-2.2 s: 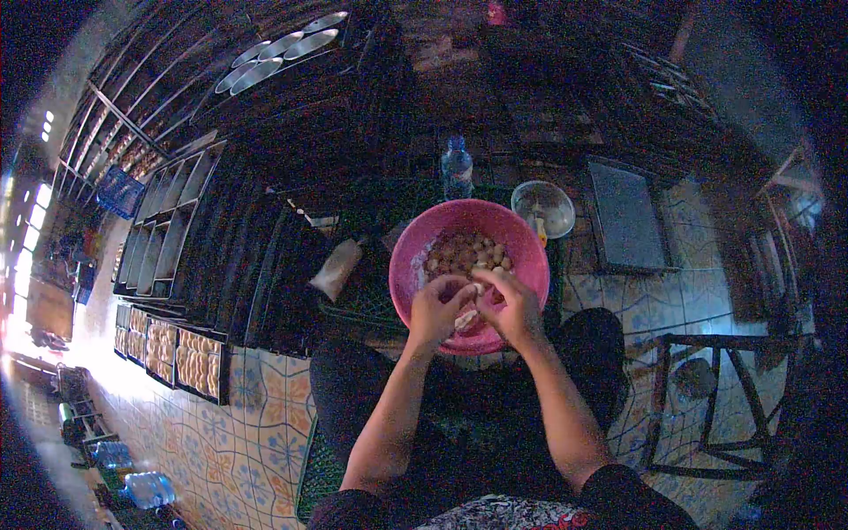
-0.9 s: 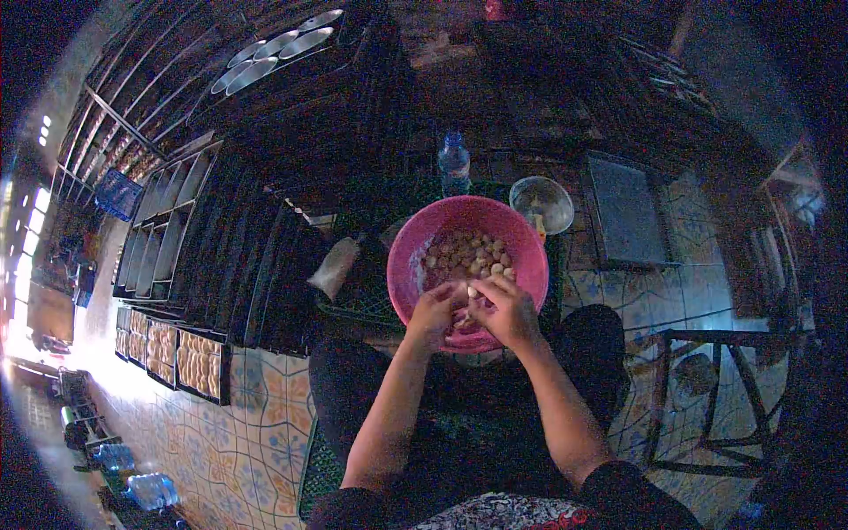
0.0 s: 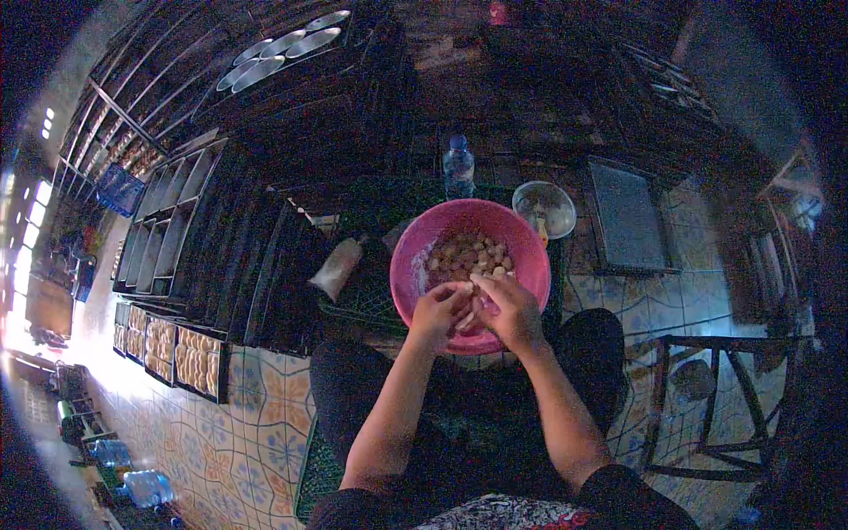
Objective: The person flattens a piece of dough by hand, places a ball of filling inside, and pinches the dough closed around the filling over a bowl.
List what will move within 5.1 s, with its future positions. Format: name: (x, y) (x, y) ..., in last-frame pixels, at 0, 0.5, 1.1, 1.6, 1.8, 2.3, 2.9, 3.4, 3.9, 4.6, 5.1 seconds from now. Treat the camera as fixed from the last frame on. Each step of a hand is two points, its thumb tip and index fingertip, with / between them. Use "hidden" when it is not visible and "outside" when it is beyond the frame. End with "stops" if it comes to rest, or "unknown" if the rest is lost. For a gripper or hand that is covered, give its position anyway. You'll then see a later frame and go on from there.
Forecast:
small pale dough piece: (474, 289) (478, 292) (478, 290) (474, 293) (477, 296) (474, 294) (477, 295) (475, 287) (475, 292) (506, 254) hidden
left hand: (467, 284)/(472, 285) (470, 289)/(472, 289) (468, 283)/(465, 284) (464, 281)/(470, 285) (469, 283)/(475, 289) (462, 284)/(463, 278) (466, 282)/(469, 282) (465, 281)/(470, 281) (470, 288)/(468, 287) (453, 307)/(445, 313) (466, 299)/(454, 287)
right hand: (476, 298)/(478, 278) (481, 296)/(480, 279) (479, 296)/(484, 276) (476, 299)/(478, 283) (475, 299)/(481, 284) (473, 300)/(477, 279) (478, 298)/(481, 282) (478, 293)/(483, 281) (477, 299)/(481, 280) (506, 254)/(504, 244) (508, 276)/(513, 261)

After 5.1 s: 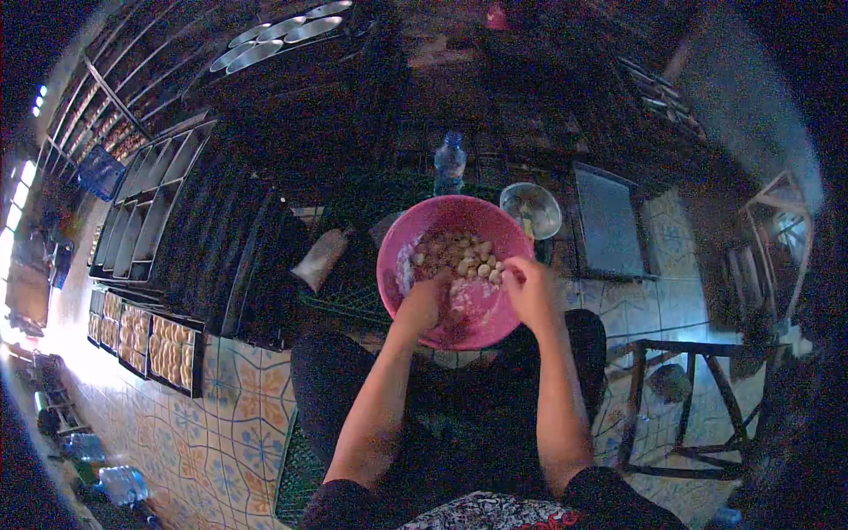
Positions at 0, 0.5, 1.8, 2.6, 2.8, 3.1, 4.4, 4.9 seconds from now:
small pale dough piece: hidden (464, 299) (490, 282) (457, 284) (462, 287) (463, 281) (479, 274) (474, 274)
left hand: (455, 294)/(443, 282) (463, 297)/(463, 292) (446, 280)/(439, 273) (455, 279)/(450, 274) (460, 281)/(455, 277) (455, 281)/(451, 276) (464, 282)/(464, 261) (460, 282)/(457, 266)
right hand: (502, 272)/(507, 258) (473, 307)/(470, 288) (478, 290)/(484, 273) (460, 298)/(464, 275) (465, 295)/(466, 278) (469, 289)/(469, 275) (481, 267)/(481, 257) (477, 272)/(483, 261)

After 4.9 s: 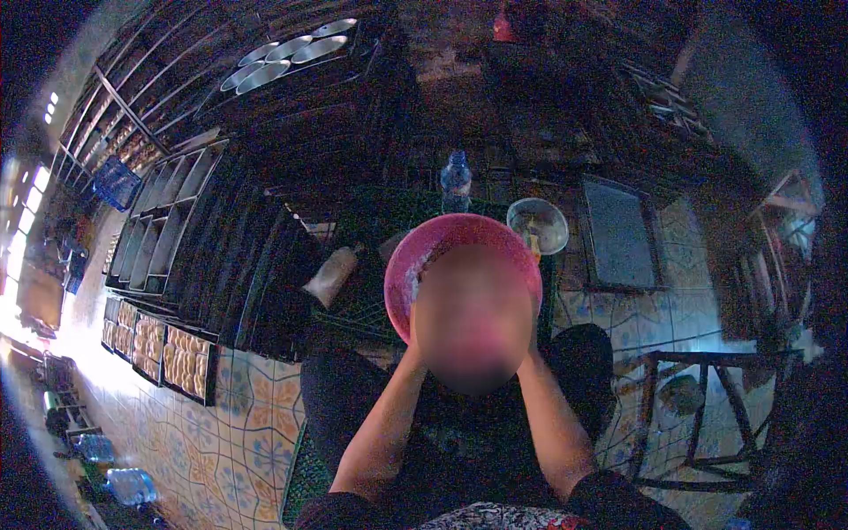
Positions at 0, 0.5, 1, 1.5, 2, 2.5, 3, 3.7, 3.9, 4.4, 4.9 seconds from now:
small pale dough piece: (477, 292) (472, 292) (469, 291) (454, 289) (469, 293) (465, 301) (475, 306) (483, 316) (469, 304) (475, 305) (467, 299)
left hand: (464, 300)/(461, 283) (468, 292)/(462, 285) (463, 286)/(459, 279) (448, 285)/(450, 282) (464, 293)/(466, 289) (455, 292)/(458, 291) (469, 299)/(462, 296) (475, 305)/(474, 305) (462, 297)/(460, 297) stops
right hand: (480, 289)/(486, 278) (480, 293)/(482, 284) (475, 295)/(480, 283) (461, 304)/(465, 294) (471, 300)/(479, 287) (467, 307)/(471, 288) (470, 314)/(477, 292) (476, 310)/(475, 294) (479, 307)/(476, 286) (472, 309)/(477, 292) (469, 310)/(469, 288)

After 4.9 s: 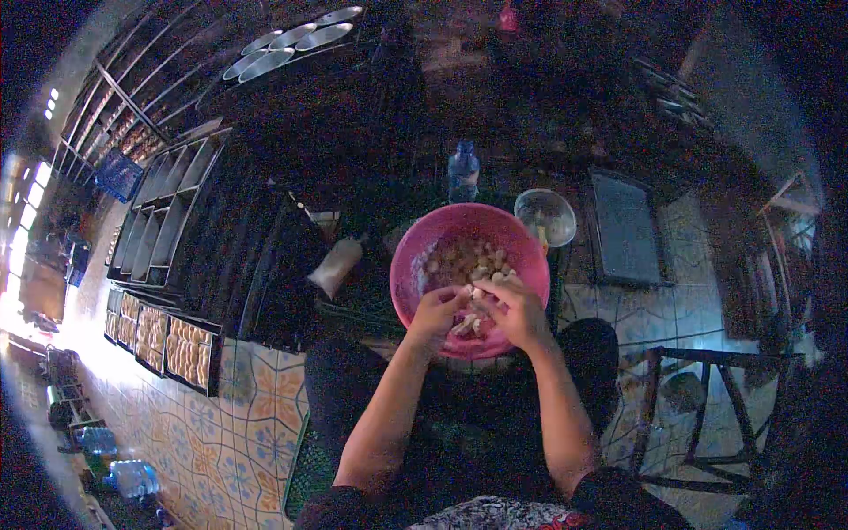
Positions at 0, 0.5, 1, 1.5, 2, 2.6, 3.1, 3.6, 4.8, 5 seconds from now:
left hand: (465, 287)/(472, 291) (473, 292)/(470, 285) (465, 282)/(469, 281) (458, 284)/(469, 286) (456, 288)/(463, 283) (464, 293)/(468, 294) (464, 294)/(461, 283) (461, 287)/(457, 282) (460, 281)/(473, 284) (459, 283)/(468, 280)

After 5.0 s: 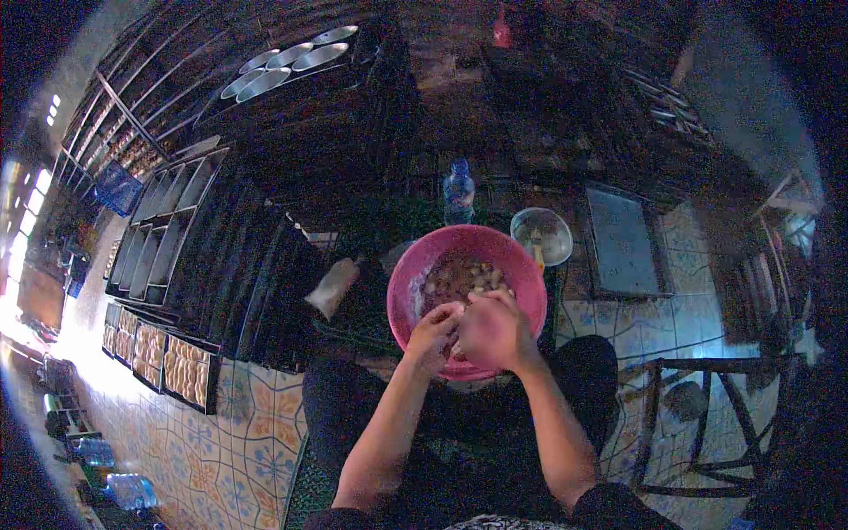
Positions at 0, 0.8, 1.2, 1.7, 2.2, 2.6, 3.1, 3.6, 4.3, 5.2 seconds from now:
small pale dough piece: (473, 315) (476, 312) (462, 311) (472, 311) (508, 284) hidden hidden hidden hidden hidden
small pale dough piece: hidden hidden hidden hidden hidden hidden (456, 324) (457, 319) (468, 317) (474, 313)
left hand: (460, 307)/(468, 304) (471, 309)/(471, 305) (456, 304)/(456, 302) (456, 305)/(453, 300) (455, 342)/(455, 333) (467, 329)/(467, 330) (461, 325)/(459, 314) (464, 317)/(462, 313) (464, 318)/(459, 315) (468, 313)/(465, 308)
right hand: (473, 321)/(474, 299) (480, 317)/(481, 298) (463, 325)/(461, 304) (469, 315)/(472, 291) (507, 283)/(506, 270) (487, 325)/(485, 307) (470, 328)/(473, 310) (468, 330)/(471, 311) (473, 327)/(473, 311) (474, 320)/(480, 304)

